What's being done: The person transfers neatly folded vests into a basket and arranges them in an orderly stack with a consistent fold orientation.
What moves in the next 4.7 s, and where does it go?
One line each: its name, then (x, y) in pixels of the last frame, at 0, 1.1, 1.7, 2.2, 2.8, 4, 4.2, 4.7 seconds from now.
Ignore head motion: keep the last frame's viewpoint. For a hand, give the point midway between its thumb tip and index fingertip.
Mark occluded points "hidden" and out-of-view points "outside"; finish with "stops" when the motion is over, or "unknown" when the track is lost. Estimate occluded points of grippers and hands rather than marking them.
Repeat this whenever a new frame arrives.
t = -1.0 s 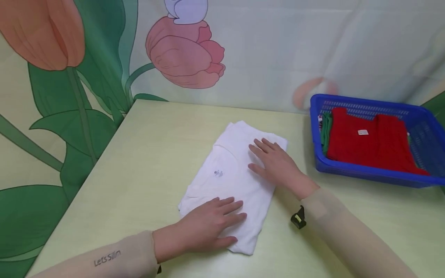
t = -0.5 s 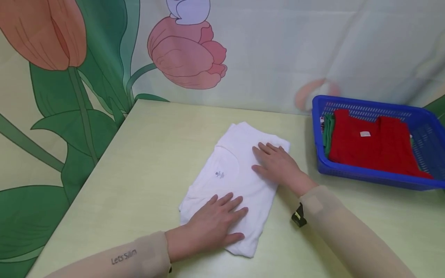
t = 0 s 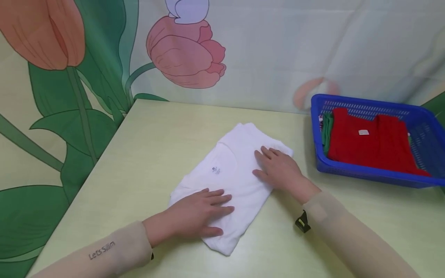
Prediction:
folded white vest: (232, 184) (227, 184) (224, 185) (225, 186) (225, 186) (224, 185) (224, 184) (224, 181)
left hand: (222, 211) (192, 190) (186, 186) (176, 169) (161, 171) (172, 181) (172, 178) (177, 176)
right hand: (248, 159) (255, 185) (253, 195) (268, 185) (283, 178) (273, 174) (272, 174) (265, 171)

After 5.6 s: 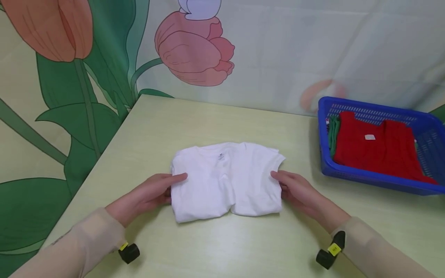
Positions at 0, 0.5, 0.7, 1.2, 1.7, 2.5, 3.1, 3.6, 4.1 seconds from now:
folded white vest: (227, 181) (227, 181) (227, 181) (226, 182) (223, 186) (220, 180) (230, 154) (244, 134) hidden
left hand: (188, 175) (192, 173) (193, 174) (188, 177) (179, 174) (171, 165) (172, 140) (180, 121) unknown
right hand: (259, 168) (256, 167) (253, 168) (255, 168) (261, 170) (267, 166) (284, 141) (299, 123) unknown

